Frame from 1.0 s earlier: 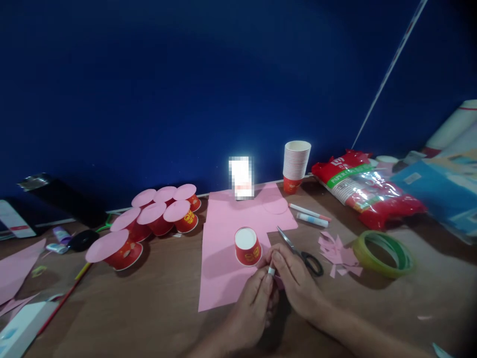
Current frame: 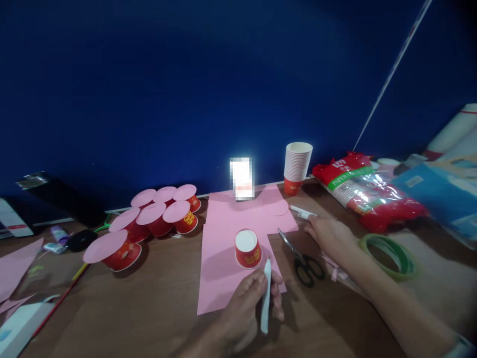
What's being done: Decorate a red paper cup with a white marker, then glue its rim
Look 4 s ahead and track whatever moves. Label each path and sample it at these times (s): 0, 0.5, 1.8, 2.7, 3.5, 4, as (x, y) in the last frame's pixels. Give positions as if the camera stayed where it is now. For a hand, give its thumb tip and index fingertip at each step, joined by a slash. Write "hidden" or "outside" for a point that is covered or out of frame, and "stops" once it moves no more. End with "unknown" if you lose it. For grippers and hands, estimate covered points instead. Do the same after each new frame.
white marker: (266, 296) (255, 304) (299, 260) (295, 255) (290, 256) (296, 249)
left hand: (268, 272)/(277, 286) (249, 295)/(257, 288) (184, 199)/(193, 198) (258, 275)/(240, 223) (253, 265)/(244, 229) (251, 265)/(243, 228)
right hand: (307, 227)/(311, 228) (281, 275)/(275, 255) (288, 257)/(280, 246) (284, 251)/(279, 242) (282, 256)/(273, 245) (286, 247)/(279, 239)

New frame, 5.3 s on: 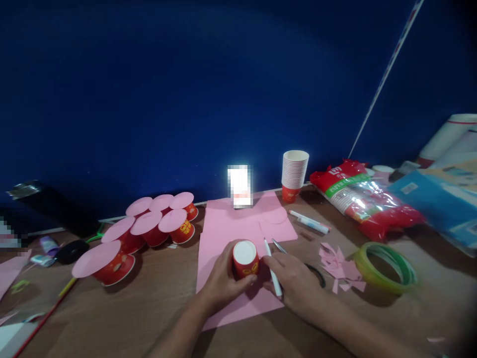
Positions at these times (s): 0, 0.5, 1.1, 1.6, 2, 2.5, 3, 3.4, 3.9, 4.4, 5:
red paper cup: (246, 260) (245, 259) (246, 259) (245, 259) (245, 259) (245, 259) (245, 259) (245, 258) (245, 258) (245, 258) (234, 244)
left hand: (253, 275)/(248, 244) (252, 276)/(248, 243) (253, 276)/(248, 243) (252, 276)/(247, 243) (253, 276)/(247, 243) (252, 276)/(247, 243) (251, 275)/(246, 242) (252, 275)/(243, 241) (252, 275)/(246, 245) (252, 275)/(246, 243) (230, 244)/(234, 239)

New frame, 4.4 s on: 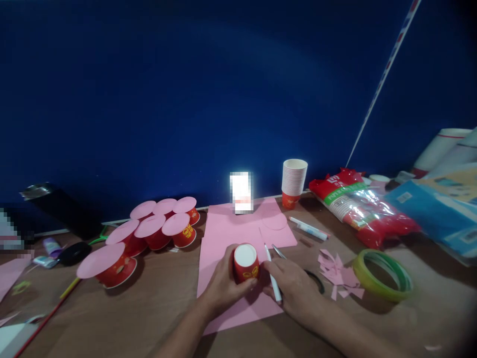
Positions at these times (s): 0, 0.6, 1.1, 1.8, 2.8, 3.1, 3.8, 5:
red paper cup: (246, 263) (236, 248) (233, 249) (229, 249) (234, 249) (237, 252) (243, 258) (246, 261)
white marker: (273, 273) (273, 272) (274, 271) (275, 272) (275, 274) (278, 278) (290, 284) (280, 290)
left hand: (253, 280)/(247, 248) (232, 248)/(236, 243) (222, 241)/(235, 243) (218, 241)/(235, 239) (224, 245)/(233, 241) (227, 247)/(238, 244) (229, 243)/(247, 250) (236, 246)/(249, 257)
right hand: (269, 285)/(264, 274) (270, 287)/(261, 266) (271, 284)/(261, 265) (269, 281)/(261, 264) (273, 280)/(261, 265) (278, 286)/(263, 268) (282, 284)/(269, 270) (272, 289)/(260, 278)

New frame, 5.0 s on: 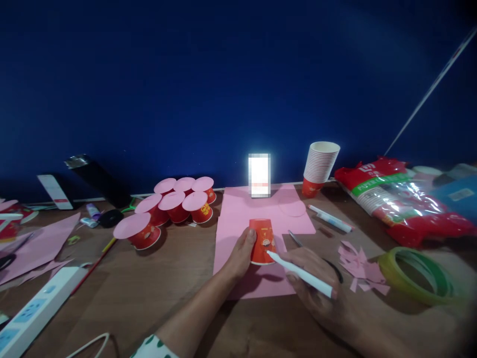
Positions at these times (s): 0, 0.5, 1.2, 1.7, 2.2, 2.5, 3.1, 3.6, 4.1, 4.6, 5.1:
white marker: (300, 272) (302, 274) (302, 274) (309, 276) (300, 263) (296, 259) (297, 258) (314, 276) (300, 271) stops
right hand: (290, 271)/(278, 259) (292, 272)/(281, 261) (293, 270)/(282, 261) (297, 268)/(285, 255) (295, 268)/(282, 250) (291, 262)/(279, 245) (290, 269)/(280, 245) (305, 277)/(291, 258) (294, 272)/(284, 259) stops

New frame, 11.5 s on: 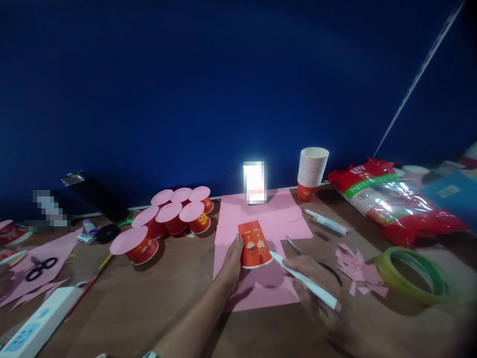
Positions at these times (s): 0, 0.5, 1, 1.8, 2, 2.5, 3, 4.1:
white marker: (305, 280) (298, 287) (295, 286) (290, 280) (289, 280) (290, 284) (299, 279) (292, 278)
right hand: (298, 278)/(286, 267) (293, 289)/(281, 276) (291, 286)/(279, 271) (288, 280)/(274, 270) (287, 280)/(273, 269) (287, 282)/(274, 270) (295, 276)/(281, 268) (290, 279)/(275, 262)

